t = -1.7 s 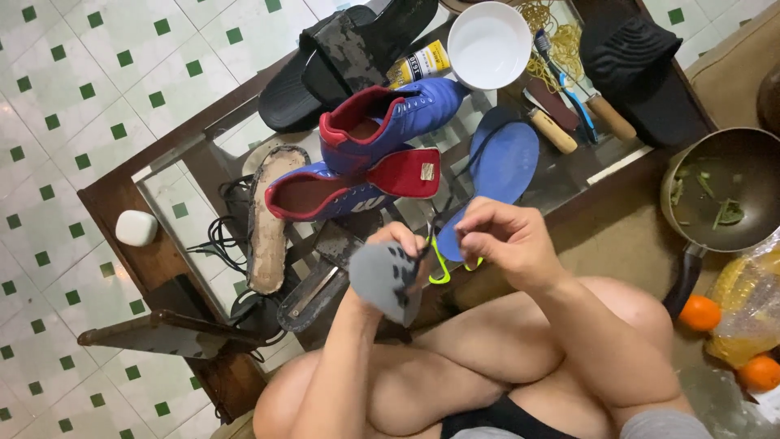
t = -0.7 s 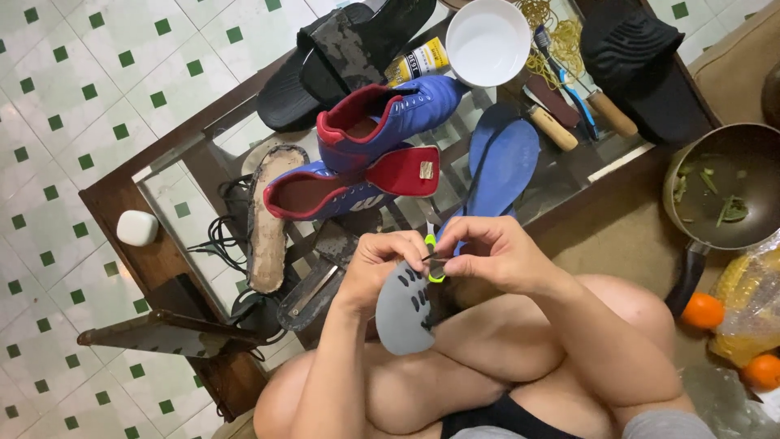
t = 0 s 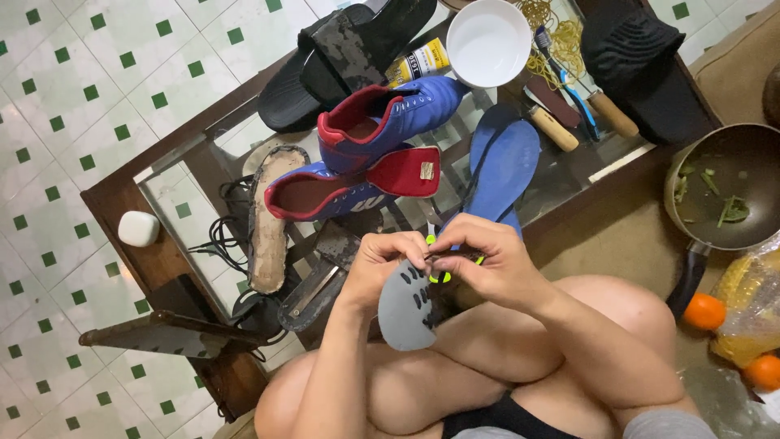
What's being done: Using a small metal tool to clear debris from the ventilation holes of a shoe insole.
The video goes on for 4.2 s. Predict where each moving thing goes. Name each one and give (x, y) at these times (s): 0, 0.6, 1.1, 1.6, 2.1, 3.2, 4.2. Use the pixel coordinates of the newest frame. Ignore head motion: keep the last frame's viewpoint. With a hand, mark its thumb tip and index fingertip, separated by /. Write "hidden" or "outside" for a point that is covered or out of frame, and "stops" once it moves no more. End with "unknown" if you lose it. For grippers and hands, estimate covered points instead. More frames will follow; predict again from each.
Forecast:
gray perforated insole: (406, 306) (402, 304) (409, 302) (389, 311) (400, 308) (409, 307) (399, 298)
black shoelace: (446, 254) (446, 257) (437, 257) (443, 232) (438, 253) (442, 254) (432, 248)
left hand: (425, 257)/(423, 268) (425, 257)/(420, 266) (430, 259)/(429, 267) (419, 272)/(418, 275) (427, 265)/(421, 272) stops
right hand: (432, 261)/(432, 251) (430, 265)/(428, 256) (430, 265)/(439, 261) (465, 228)/(479, 220) (439, 263)/(441, 251) (439, 256)/(447, 254) (459, 232)/(443, 247)

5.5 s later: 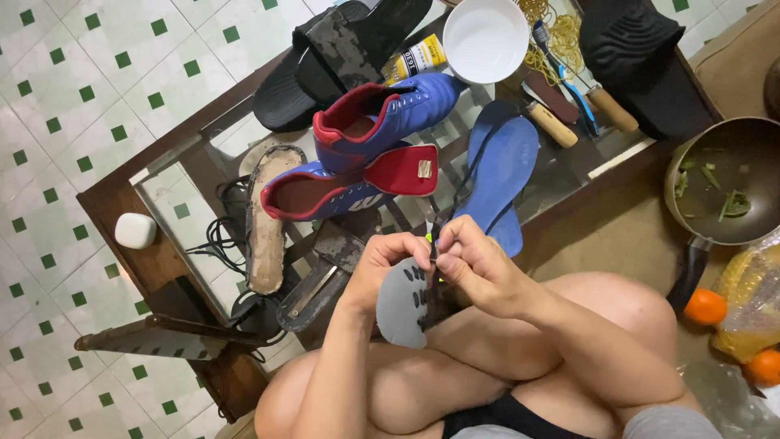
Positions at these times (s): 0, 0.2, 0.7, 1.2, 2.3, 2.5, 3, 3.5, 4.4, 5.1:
gray perforated insole: (402, 304) (403, 302) (407, 311) (404, 325) (422, 321) (432, 318) (443, 270) (438, 260) (411, 262) (405, 261)
black shoelace: (434, 248) (435, 246) (458, 220) (479, 220) (507, 204) (513, 197) (510, 170) (511, 166) (507, 168) (435, 234)
left hand: (434, 278)/(427, 271) (434, 274)/(427, 267) (429, 272)/(432, 276) (430, 280)/(433, 288) (422, 281)/(434, 278) (429, 278)/(436, 278) (417, 255)/(426, 225) (417, 246)/(423, 225) (408, 237)/(417, 229) (398, 231)/(409, 227)
right hand: (440, 260)/(439, 256) (441, 256)/(442, 252) (480, 190)/(486, 182) (550, 135)/(560, 126) (580, 123)/(586, 114) (579, 128)/(586, 115) (599, 128)/(615, 111) (600, 122)/(631, 87) (614, 120)/(639, 74) (442, 232)/(442, 215)

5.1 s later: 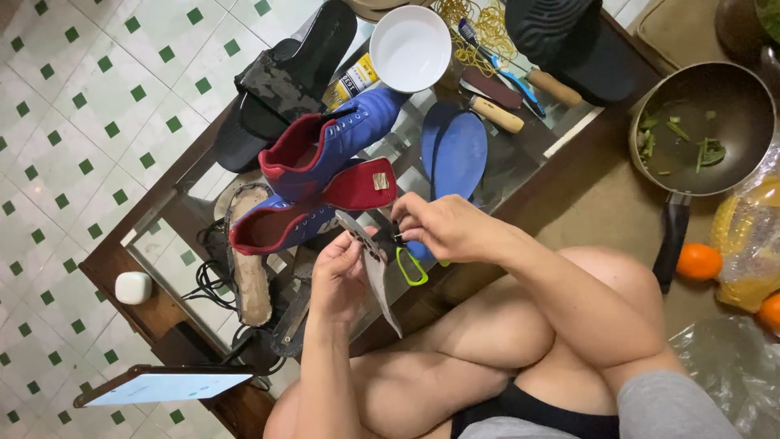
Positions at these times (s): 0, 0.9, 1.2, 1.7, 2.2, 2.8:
gray perforated insole: (374, 268) (394, 255) (387, 253) (370, 243) (376, 246) (389, 243)
black shoelace: (397, 237) (428, 193) (419, 213) (404, 249) (400, 258) hidden
left hand: (361, 241)/(374, 234) (379, 232)/(382, 228) (367, 234)/(374, 229) (347, 230)/(349, 222) (354, 235)/(358, 225) (365, 228)/(367, 219)
right hand: (403, 234)/(400, 218) (432, 243)/(413, 223) (424, 223)/(406, 199) (415, 228)/(409, 216) (397, 260)/(392, 260) (396, 256)/(389, 262)

